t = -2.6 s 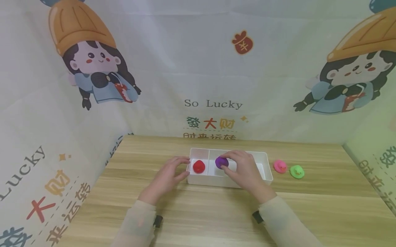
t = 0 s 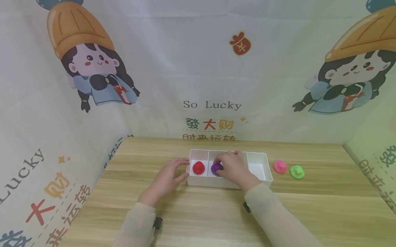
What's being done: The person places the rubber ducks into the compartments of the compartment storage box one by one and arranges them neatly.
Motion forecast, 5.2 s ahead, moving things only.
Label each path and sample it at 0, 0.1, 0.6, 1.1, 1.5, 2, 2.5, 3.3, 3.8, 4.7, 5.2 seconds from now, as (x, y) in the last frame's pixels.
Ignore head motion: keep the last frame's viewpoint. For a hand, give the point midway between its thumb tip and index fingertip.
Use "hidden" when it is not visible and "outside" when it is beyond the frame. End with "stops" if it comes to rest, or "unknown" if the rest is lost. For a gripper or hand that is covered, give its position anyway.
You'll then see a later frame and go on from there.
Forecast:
right hand: (209, 165) (209, 165) (208, 163) (211, 159) (218, 158) (230, 159) (246, 159) (264, 160) (273, 161) (283, 166) (286, 167)

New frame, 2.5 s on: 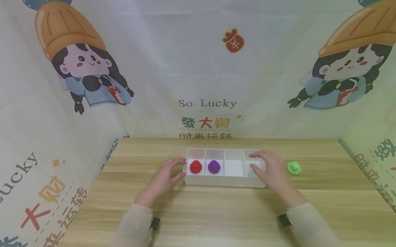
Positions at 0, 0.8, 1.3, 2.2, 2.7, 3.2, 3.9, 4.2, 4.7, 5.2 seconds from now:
green rubber duck: (294, 167) (294, 167) (294, 167) (294, 167) (293, 167) (293, 167) (296, 169) (296, 168) (289, 162) (282, 158)
right hand: (243, 157) (261, 157) (270, 158) (280, 163) (283, 164) (282, 163) (284, 164) (284, 163) (278, 159) (272, 155)

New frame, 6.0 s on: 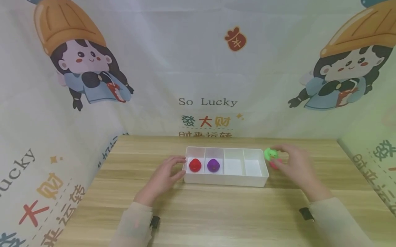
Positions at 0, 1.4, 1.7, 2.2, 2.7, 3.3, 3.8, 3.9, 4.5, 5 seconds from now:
green rubber duck: (271, 154) (256, 157) (252, 157) (247, 158) (240, 160) (236, 162) (234, 164) (234, 164) stops
right hand: (262, 152) (247, 154) (244, 154) (238, 156) (232, 157) (228, 159) (226, 161) (226, 161) (225, 164) (224, 164)

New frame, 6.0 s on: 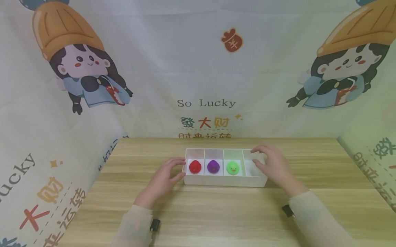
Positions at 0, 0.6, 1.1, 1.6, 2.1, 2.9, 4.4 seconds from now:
right hand: (244, 153) (258, 153) (263, 158) (266, 160) (266, 159) (263, 153) unknown

